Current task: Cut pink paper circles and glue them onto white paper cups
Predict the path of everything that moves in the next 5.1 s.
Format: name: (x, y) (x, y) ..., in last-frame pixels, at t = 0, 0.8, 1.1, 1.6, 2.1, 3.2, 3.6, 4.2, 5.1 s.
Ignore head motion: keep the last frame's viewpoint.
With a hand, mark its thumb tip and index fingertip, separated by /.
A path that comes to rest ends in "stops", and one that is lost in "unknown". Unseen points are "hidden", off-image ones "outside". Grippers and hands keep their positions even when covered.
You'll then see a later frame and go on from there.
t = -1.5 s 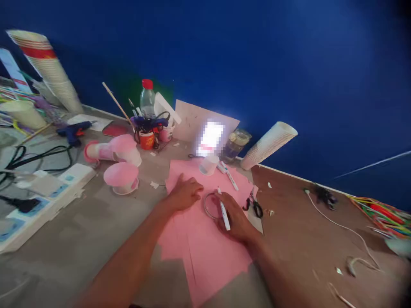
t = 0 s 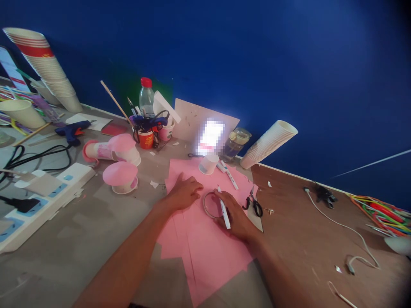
white marker pen: (224, 210) (224, 210) (224, 210) (223, 211) (224, 211) (223, 210) (223, 209) (225, 208) (245, 191)
left hand: (198, 194)/(203, 191) (196, 193)/(203, 190) (196, 193)/(203, 190) (196, 193)/(203, 189) (197, 192)/(204, 189) (195, 189)/(203, 188) (210, 204)/(217, 190) (218, 219)/(220, 189) (213, 216)/(217, 190)
right hand: (218, 219)/(214, 193) (218, 218)/(214, 193) (218, 218)/(215, 194) (218, 217)/(215, 193) (218, 217)/(215, 194) (217, 219)/(213, 194) (215, 218)/(214, 192) (215, 219)/(216, 190) (239, 187)/(236, 187)

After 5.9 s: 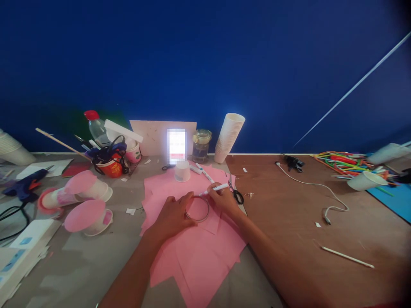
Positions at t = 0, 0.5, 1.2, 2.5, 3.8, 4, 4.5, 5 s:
white marker pen: (215, 189) (223, 205) (221, 205) (206, 206) (207, 206) (207, 207) (227, 199) (211, 222)
left hand: (197, 222)/(196, 196) (195, 223)/(195, 196) (196, 224)/(195, 195) (188, 205)/(195, 196) (191, 216)/(195, 200) (193, 218)/(196, 201) (190, 217)/(197, 200) (190, 214)/(196, 199)
right hand: (210, 190)/(209, 192) (218, 207)/(217, 211) (212, 202)/(206, 194) (201, 222)/(197, 197) (199, 222)/(197, 198) (199, 221)/(197, 198) (233, 191)/(215, 197) (205, 224)/(197, 225)

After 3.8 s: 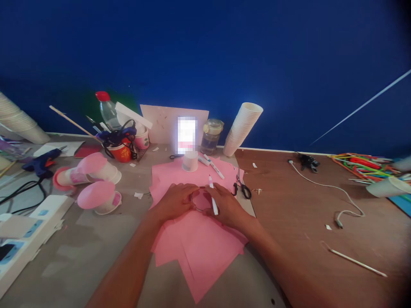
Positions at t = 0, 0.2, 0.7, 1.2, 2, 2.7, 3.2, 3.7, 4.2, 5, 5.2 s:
white marker pen: (213, 197) (214, 198) (237, 191) (218, 213) (210, 229) (245, 184) (222, 192) (212, 197) (212, 197) (216, 196) (218, 195)
left hand: (197, 205)/(202, 190) (199, 207)/(203, 191) (196, 206)/(203, 190) (196, 203)/(203, 189) (195, 203)/(203, 189) (196, 203)/(203, 189) (199, 208)/(203, 193) (200, 206)/(204, 194) (204, 208)/(211, 207) (210, 218)/(212, 194) (210, 217)/(213, 196)
right hand: (205, 211)/(204, 188) (205, 210)/(204, 188) (244, 184)/(224, 188) (212, 214)/(204, 214) (205, 226)/(201, 226) (236, 183)/(230, 179) (213, 197)/(210, 182) (206, 210)/(202, 188) (211, 206)/(201, 190) (215, 204)/(206, 185) (219, 203)/(207, 185)

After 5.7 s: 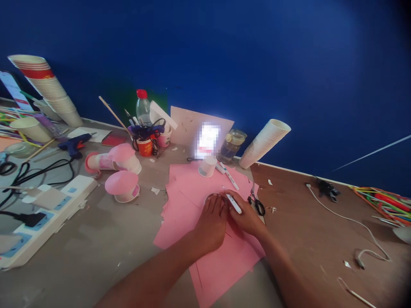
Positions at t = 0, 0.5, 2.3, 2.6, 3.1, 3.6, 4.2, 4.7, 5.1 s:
white marker pen: (233, 203) (234, 201) (194, 192) (205, 182) (236, 183) (237, 201) (250, 198) (261, 196) (235, 223)
thin metal ring: (215, 204) (215, 204) (215, 204) (215, 204) (215, 204) (215, 204) (227, 194) (236, 187) (236, 187)
small marker cap: hidden hidden hidden hidden hidden hidden hidden (198, 192) (199, 182)
left hand: (223, 226)/(227, 203) (223, 227)/(226, 203) (227, 227)/(230, 210) (227, 228)/(228, 206) (226, 227)/(228, 207) (222, 225)/(231, 208) (194, 184)/(200, 182) (200, 190)/(200, 175) (201, 184)/(203, 178)
right hand: (232, 208)/(223, 192) (233, 208)/(224, 192) (191, 194)/(198, 201) (201, 180)/(207, 187) (232, 181)/(231, 185) (231, 200)/(228, 192) unknown

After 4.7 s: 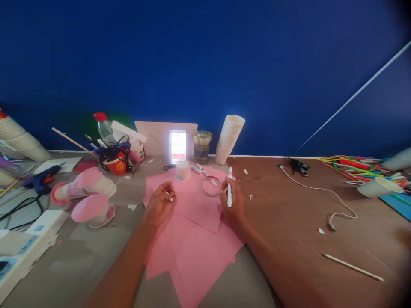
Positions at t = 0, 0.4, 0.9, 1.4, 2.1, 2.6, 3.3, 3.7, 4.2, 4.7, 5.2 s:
white marker pen: (229, 189) (202, 220) (205, 217) (206, 211) (206, 217) (210, 211) (208, 208) (207, 208) (207, 210) (207, 211) (201, 207)
small marker cap: (172, 199) (173, 190) (179, 192) (185, 199) hidden hidden (188, 201) (188, 202) (189, 205) (191, 208) (186, 200)
left hand: (173, 197)/(172, 183) (174, 191)/(176, 184) (183, 193)/(185, 186) (186, 200)/(192, 198) (187, 207)/(198, 199) (188, 208)/(198, 199) (189, 206)/(192, 191) (184, 197)/(190, 193) (186, 198)/(190, 194) (189, 199)/(194, 195) (181, 192)/(184, 189)
right hand: (222, 191)/(223, 182) (200, 229)/(192, 217) (202, 225)/(195, 212) (206, 213)/(198, 208) (202, 216)/(191, 215) (205, 211)/(196, 212) (206, 211)/(197, 212) (205, 212)/(197, 212) (204, 213)/(195, 218) (204, 214)/(196, 218) (200, 215)/(196, 197)

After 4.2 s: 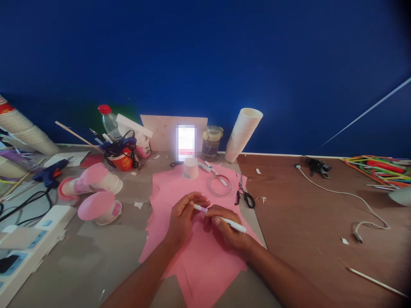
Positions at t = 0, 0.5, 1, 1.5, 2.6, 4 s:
white marker pen: (222, 219) (221, 220) (213, 213) (155, 184) (134, 196) (134, 196)
small marker cap: (198, 207) (200, 210) (195, 201) (142, 188) (136, 193) (136, 193)
pink paper sheet with cut edge: (205, 199) (205, 199) (205, 199) (205, 199) (219, 172) (197, 190)
left hand: (195, 200)/(199, 196) (198, 201)/(203, 196) (189, 192)/(192, 189) (155, 178)/(158, 175) (181, 202)/(194, 193) (176, 187)/(181, 178)
right hand: (216, 219)/(205, 223) (216, 219)/(206, 222) (210, 219)/(206, 199) (202, 227)/(201, 210) (236, 214)/(232, 220) (244, 201)/(247, 195)

